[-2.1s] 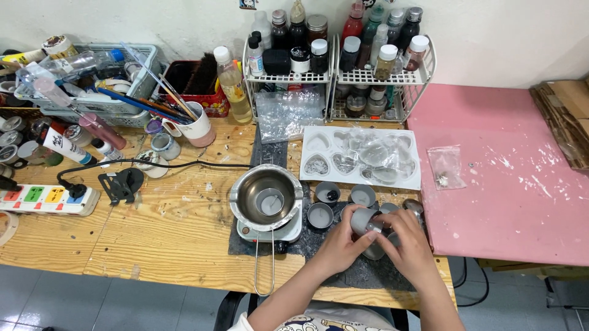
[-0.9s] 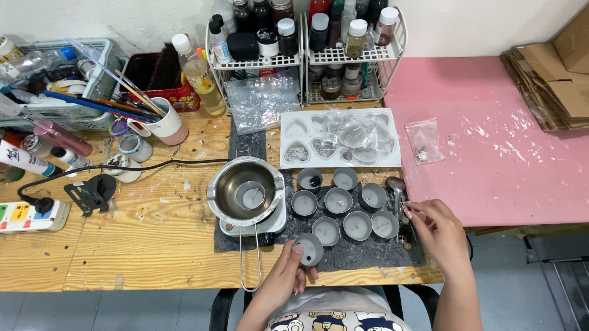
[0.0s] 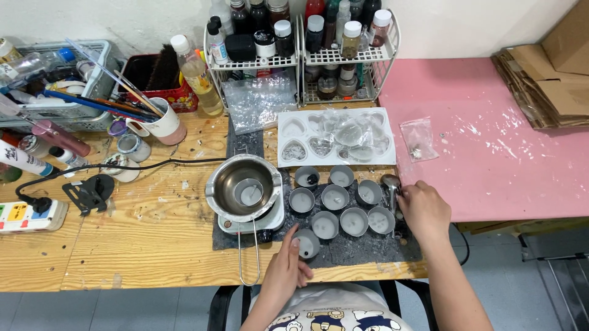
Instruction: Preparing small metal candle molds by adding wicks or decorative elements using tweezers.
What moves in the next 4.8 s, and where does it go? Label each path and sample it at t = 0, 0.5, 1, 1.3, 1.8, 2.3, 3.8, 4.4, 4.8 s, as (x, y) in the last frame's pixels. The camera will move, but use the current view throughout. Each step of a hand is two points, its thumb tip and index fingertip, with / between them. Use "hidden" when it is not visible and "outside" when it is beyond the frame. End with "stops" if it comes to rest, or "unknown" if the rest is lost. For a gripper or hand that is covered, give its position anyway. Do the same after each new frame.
metal tweezers: hidden (401, 183) (408, 188) (404, 182) (361, 167) (250, 187) (239, 178) (262, 203) (275, 206)
left hand: (298, 241)/(297, 228) (311, 248)/(294, 221) (308, 263)/(304, 236) (304, 277)/(308, 257) (271, 301)/(281, 250) (247, 254)/(269, 266) (246, 255)/(269, 266) (248, 254)/(269, 266) (251, 253)/(269, 267)
right hand: (399, 200)/(404, 197) (396, 191)/(408, 190) (410, 180)/(412, 166) (408, 180)/(408, 171) (370, 161)/(373, 159) (250, 195)/(241, 183) (241, 174)/(235, 163) (279, 213)/(265, 207) (294, 220)/(284, 213)

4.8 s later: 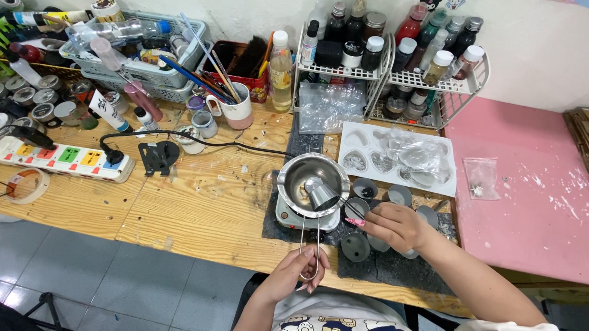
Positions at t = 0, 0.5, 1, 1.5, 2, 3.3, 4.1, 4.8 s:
shiny metal tealight cup: (321, 193) (324, 194) (329, 197) (330, 198) (329, 189) (438, 203) stops
metal tweezers: (352, 209) (360, 209) (364, 211) (364, 211) (389, 197) (476, 194) (444, 179) (434, 187)
right hand: (367, 228)/(363, 218) (371, 222)/(376, 219) (374, 222)/(380, 219) (375, 221)/(380, 217) (379, 197)/(386, 186) (484, 192)/(490, 180) (445, 175)/(449, 161) (432, 186)/(433, 175)

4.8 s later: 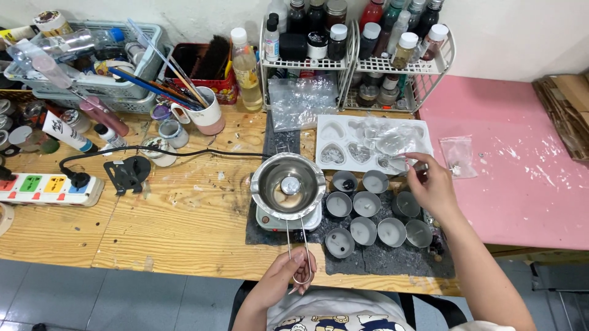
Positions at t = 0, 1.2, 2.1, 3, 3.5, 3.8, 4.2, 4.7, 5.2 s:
grey tealight in metal cup: (340, 243) (340, 243) (340, 243) (340, 243) (358, 237) (405, 236) (424, 221) (418, 212) (421, 215)
grey tealight in metal cup: (375, 182) (285, 191) stops
metal tweezers: (410, 169) (292, 172) (355, 162) (486, 220) (471, 206) (491, 199) stops
left hand: (301, 252)/(311, 270) (297, 247)/(308, 266) (312, 280)/(316, 271) (346, 255)/(346, 246) (363, 257)/(367, 250) (398, 256)/(410, 248) (416, 241)/(435, 222) (410, 233)/(421, 221) (421, 235)/(415, 220)
right hand: (407, 168)/(407, 157) (289, 167)/(288, 156) (348, 165)/(342, 156) (483, 230)/(490, 221) (480, 223)/(488, 212) (466, 234)/(449, 213) (451, 218)/(421, 205) (444, 208)/(417, 197) (438, 214)/(430, 196)

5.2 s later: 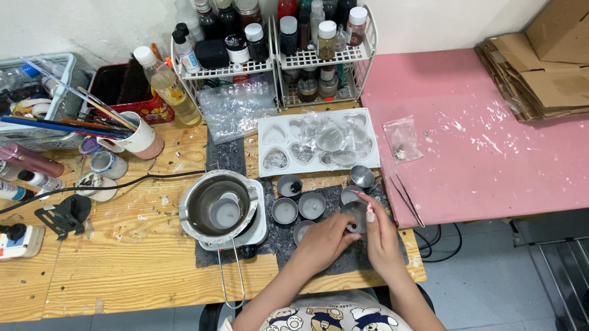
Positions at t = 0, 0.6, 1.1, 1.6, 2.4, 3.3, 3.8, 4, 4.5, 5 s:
grey tealight in metal cup: (355, 218) (422, 203) (406, 211) (367, 200) (372, 205) (305, 243) (331, 233) (332, 230) (337, 219) (322, 190)
left hand: (358, 238)/(351, 223) (382, 222)/(383, 216) (382, 213)/(380, 200) (371, 215)/(368, 193) (376, 224)/(365, 193) (316, 260)/(302, 224) (339, 253)/(323, 215) (334, 254)/(313, 217) (333, 247)/(315, 214) (335, 252)/(322, 221)
right hand: (368, 215)/(361, 198) (441, 202)/(426, 192) (426, 209)/(415, 195) (381, 202)/(380, 183) (391, 202)/(369, 192) (385, 217)/(377, 197) (338, 222)/(332, 214) (344, 190)/(340, 183) (339, 212)/(335, 198) (316, 177)/(318, 163)

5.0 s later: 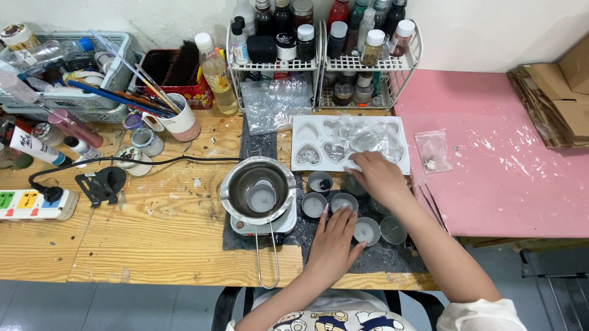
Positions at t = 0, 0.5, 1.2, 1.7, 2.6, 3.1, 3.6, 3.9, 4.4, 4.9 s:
grey tealight with black wick: (320, 182) (320, 182) (330, 184) (326, 184) (353, 197) (345, 195) (361, 204) (327, 184) (325, 179) (325, 179)
left hand: (363, 244)/(352, 213) (364, 241)/(352, 213) (364, 228)/(350, 203) (361, 228)/(351, 206) (369, 215)/(352, 183) (368, 209)/(343, 175) (377, 221)/(353, 188) (369, 238)/(359, 214) (362, 220)/(347, 190) (383, 225)/(376, 199)
right hand: (350, 170)/(354, 157) (330, 176)/(334, 175) (340, 170)/(345, 167) (336, 178)/(343, 176) (362, 207)/(370, 193) (418, 216)/(421, 208) (374, 201)/(368, 190) (333, 176)/(330, 165) (362, 159)/(369, 153) (393, 182)/(399, 182)

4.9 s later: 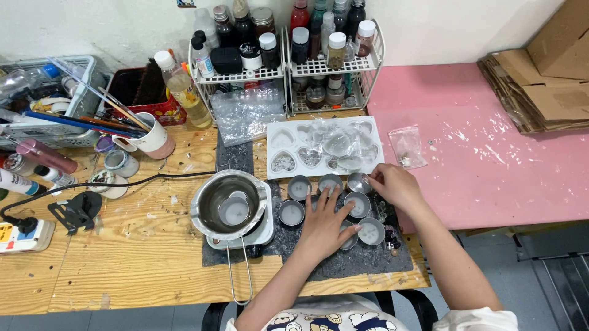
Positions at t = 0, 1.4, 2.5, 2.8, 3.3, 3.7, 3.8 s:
small clear zip bag: (408, 148) (425, 142) (356, 228) (352, 228) (347, 221) (352, 227) (353, 223)
left hand: (360, 228)/(352, 202) (349, 207)/(343, 187) (354, 207)/(349, 213) (355, 210)/(352, 218) (348, 210)/(341, 220) (351, 210)/(349, 214) (352, 210)/(351, 212)
right hand: (370, 183)/(376, 182) (412, 148)/(413, 146) (364, 232)/(369, 222) (353, 226)/(354, 223) (345, 226)/(349, 223) (355, 220)/(350, 220) (349, 223)/(351, 223)

